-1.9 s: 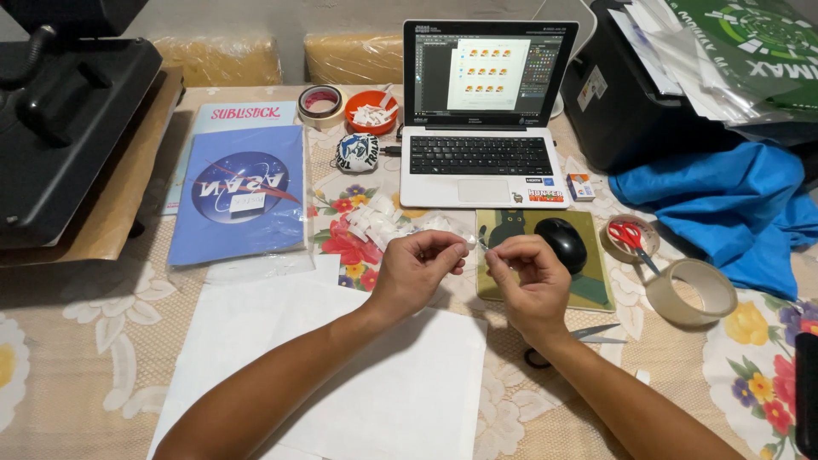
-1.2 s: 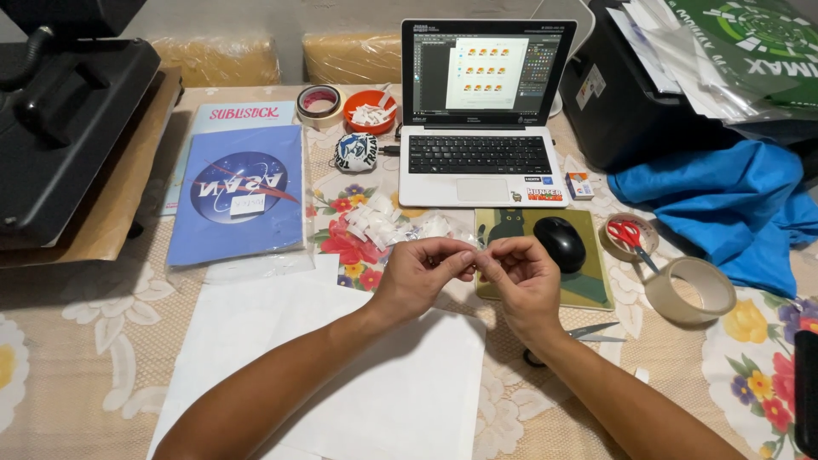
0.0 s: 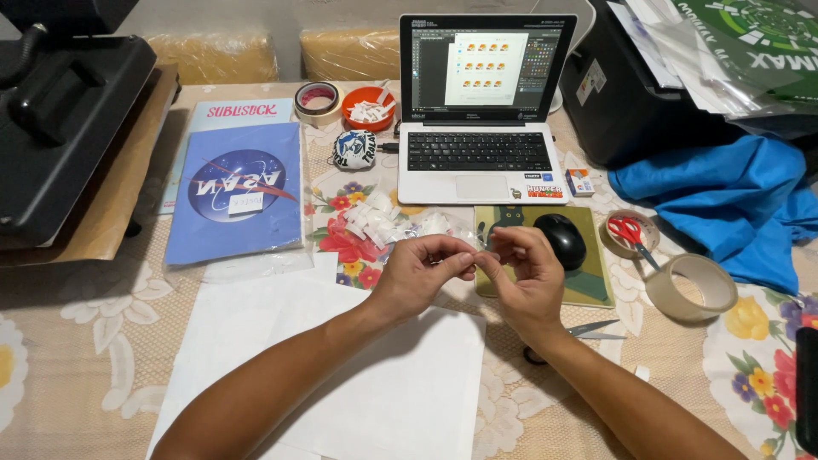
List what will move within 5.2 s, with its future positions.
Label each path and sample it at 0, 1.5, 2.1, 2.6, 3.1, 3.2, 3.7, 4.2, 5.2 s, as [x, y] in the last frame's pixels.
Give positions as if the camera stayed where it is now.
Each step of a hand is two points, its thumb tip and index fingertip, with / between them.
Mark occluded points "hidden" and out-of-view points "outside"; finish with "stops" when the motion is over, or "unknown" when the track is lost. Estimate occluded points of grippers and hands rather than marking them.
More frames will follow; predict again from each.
small white tape strip: [477, 254] [473, 249] [473, 250] [480, 258] [474, 252] [474, 250] [478, 255] [473, 259] [300, 203]
left hand: [471, 257]/[475, 249] [461, 249]/[466, 250] [461, 249]/[465, 249] [464, 251]/[468, 250] [460, 245]/[466, 244] [460, 243]/[466, 242] [478, 257]/[469, 253] [465, 253]/[470, 252] [286, 206]/[283, 195]
right hand: [478, 252]/[496, 233] [480, 248]/[492, 255] [481, 249]/[503, 257] [467, 266]/[511, 244] [482, 256]/[516, 244] [486, 256]/[516, 245] [488, 255]/[519, 238] [485, 256]/[514, 234] [470, 264]/[470, 257]

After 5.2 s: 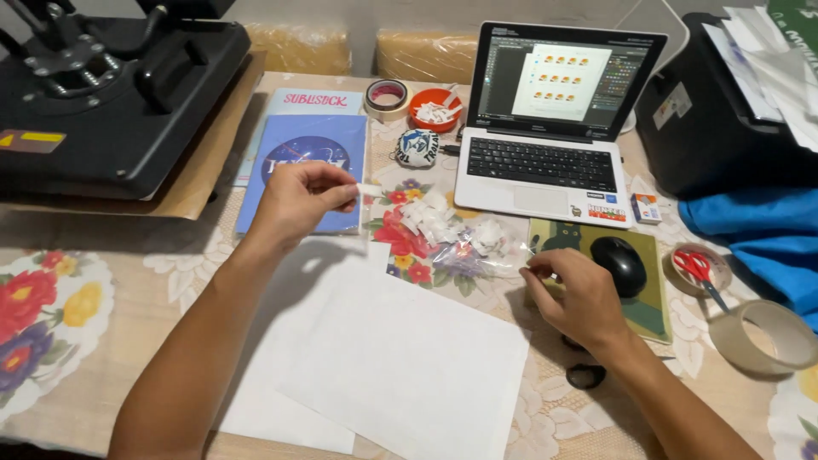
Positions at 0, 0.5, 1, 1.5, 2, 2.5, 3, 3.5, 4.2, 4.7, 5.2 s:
white paper sheet: [409, 363] [409, 363] [409, 363] [409, 363] [409, 363] [409, 363] [409, 363] [411, 372] [430, 382] [412, 385] [409, 396]
small white tape strip: [368, 190] [365, 235] [428, 96] hidden hidden hidden hidden hidden hidden hidden hidden
left hand: [356, 192]/[354, 181] [352, 234]/[350, 215] [419, 98]/[425, 94] [436, 89]/[441, 89] [410, 278]/[410, 256] [370, 303]/[344, 256] [394, 320]/[398, 283] [394, 321]/[402, 281] [404, 326]/[427, 280] [389, 338]/[404, 296] [451, 283]/[463, 272]
right hand: [523, 273]/[525, 266] [443, 326]/[445, 321] [439, 330]/[451, 318] [442, 331]/[453, 318] [462, 380]/[470, 281] [449, 353]/[460, 296] [421, 307]/[422, 298] [421, 289]/[418, 279] [441, 285]/[448, 295] [486, 266]/[479, 265] [534, 278]/[517, 274]

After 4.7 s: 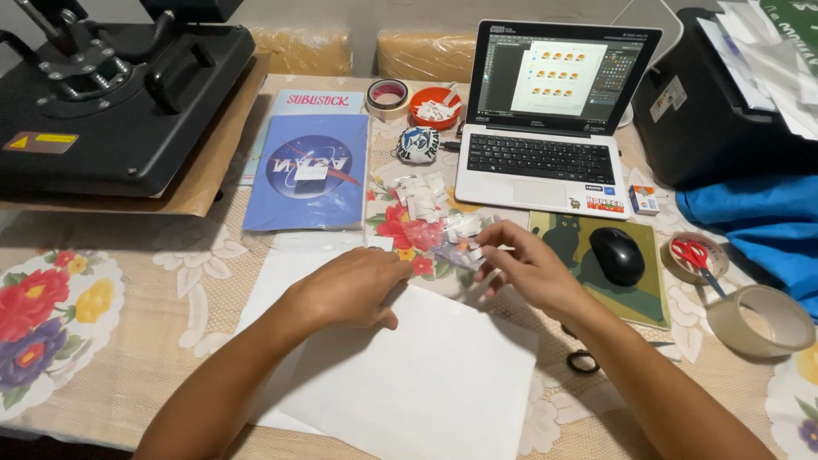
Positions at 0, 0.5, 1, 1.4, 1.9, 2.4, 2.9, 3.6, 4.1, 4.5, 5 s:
small white tape strip: hidden hidden hidden hidden [504, 262] [520, 265] [528, 263] [523, 264] [524, 267] [529, 272] [535, 267]
clear plastic bag of white pieces: [437, 220] [443, 216] [444, 204] [441, 198] [462, 201] stops
left hand: [392, 325]/[405, 285] [451, 272]/[463, 260] [461, 253]/[460, 257] [450, 246]/[451, 249] [490, 265]/[499, 255] [504, 261]/[515, 247] [515, 265]/[515, 243] [515, 269]/[512, 253] [519, 271]/[516, 256] [522, 275]/[526, 257] [528, 283]/[528, 252]
right hand: [484, 254]/[478, 253] [532, 265]/[515, 262] [517, 268]/[515, 258] [507, 277]/[508, 266] [510, 279]/[527, 252] [524, 272]/[548, 248] [529, 271]/[560, 250] [530, 271]/[568, 258] [531, 272]/[575, 263] [537, 274]/[586, 265] [528, 278]/[564, 247]

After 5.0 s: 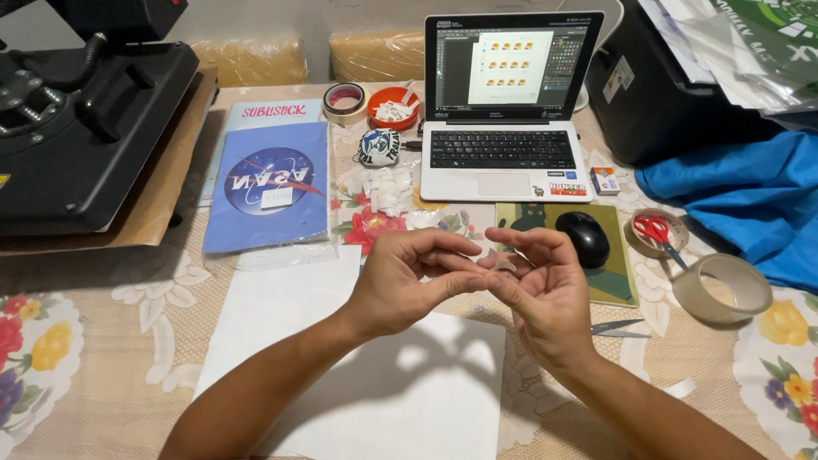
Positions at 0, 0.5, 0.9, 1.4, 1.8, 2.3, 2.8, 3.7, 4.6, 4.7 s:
small white tape strip: [492, 264] [485, 261] [487, 262] [487, 261] [486, 263] [485, 269] [485, 266] [486, 271] [390, 92] [390, 94]
left hand: [485, 282]/[483, 250] [480, 267]/[475, 254] [480, 267]/[470, 249] [479, 266]/[469, 251] [480, 269]/[469, 252] [481, 274]/[471, 259] [472, 263]/[461, 247] [473, 268]/[471, 244] [376, 93]/[383, 91] [377, 91]/[386, 91]
right hand: [487, 276]/[521, 241] [498, 276]/[512, 280] [498, 274]/[508, 275] [498, 275]/[508, 275] [502, 275]/[529, 269] [495, 281]/[527, 254] [505, 269]/[518, 244] [497, 274]/[517, 236] [455, 350]/[458, 309] [454, 350]/[457, 310]

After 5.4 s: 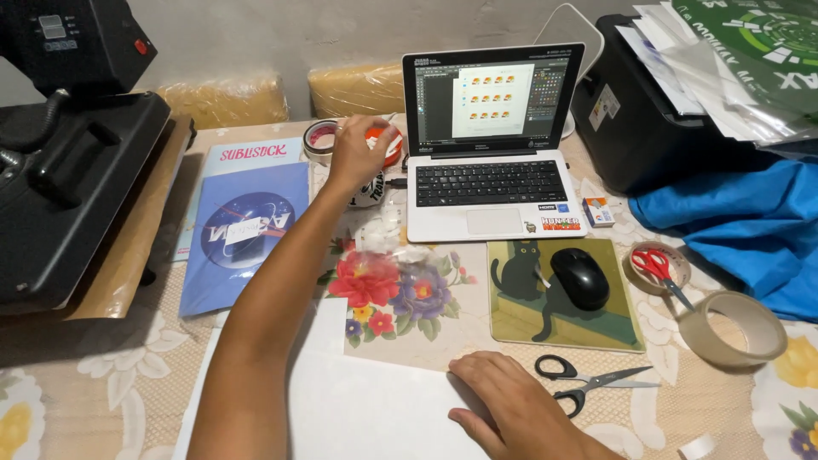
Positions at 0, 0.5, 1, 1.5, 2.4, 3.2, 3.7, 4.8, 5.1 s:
white paper sheet: [378, 414] [378, 414] [378, 414] [380, 452] [372, 449] [385, 445] [384, 245] [329, 321] [322, 310]
left hand: [393, 129]/[389, 132] [381, 323]/[353, 319] [375, 445]/[380, 369] [374, 445]/[386, 369] [382, 445]/[382, 377] [383, 432]/[390, 351] outside [411, 390]/[412, 346] [417, 389]/[426, 359]
right hand: [449, 415]/[448, 370] [448, 429]/[454, 375] [428, 417]/[438, 372] [414, 387]/[417, 369] [409, 428]/[421, 365] [419, 397]/[433, 380] [462, 330]/[476, 300] [431, 386]/[426, 357] [425, 388]/[419, 375]

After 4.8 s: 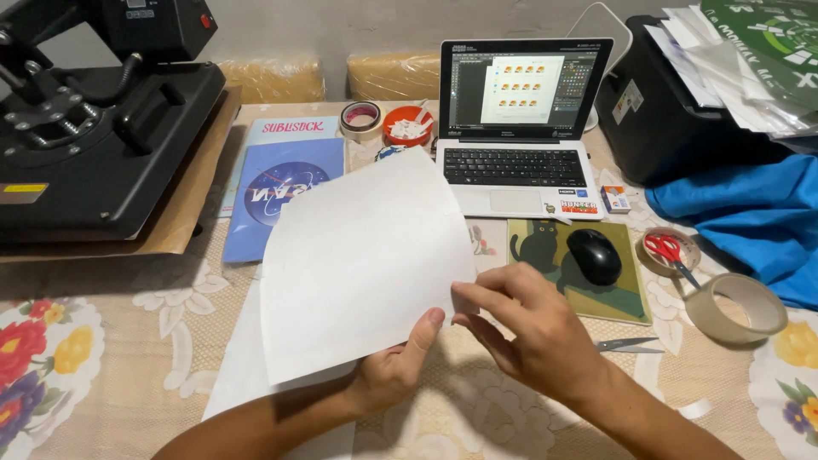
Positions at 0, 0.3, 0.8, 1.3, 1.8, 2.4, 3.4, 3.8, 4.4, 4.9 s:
white paper sheet: [367, 266] [359, 258] [369, 260] [367, 260] [335, 269] [338, 262] [323, 302] [340, 311] stops
small translucent tape scrap: hidden hidden hidden hidden [439, 317] [437, 314] [473, 243] [435, 216] [450, 201] [439, 204]
left hand: [441, 321]/[441, 289] [444, 326]/[452, 305] [433, 313]/[439, 279] [437, 321]/[442, 285] [407, 301]/[403, 278] [397, 288]/[415, 325] [349, 329]/[378, 335] unknown
right hand: [461, 313]/[460, 285] [456, 314]/[453, 301] [459, 316]/[450, 310] [471, 318]/[455, 307] [444, 336]/[452, 331] [441, 333]/[443, 330] [487, 300]/[481, 242] [445, 274]/[443, 219] [451, 264]/[456, 203] [458, 255]/[447, 206]

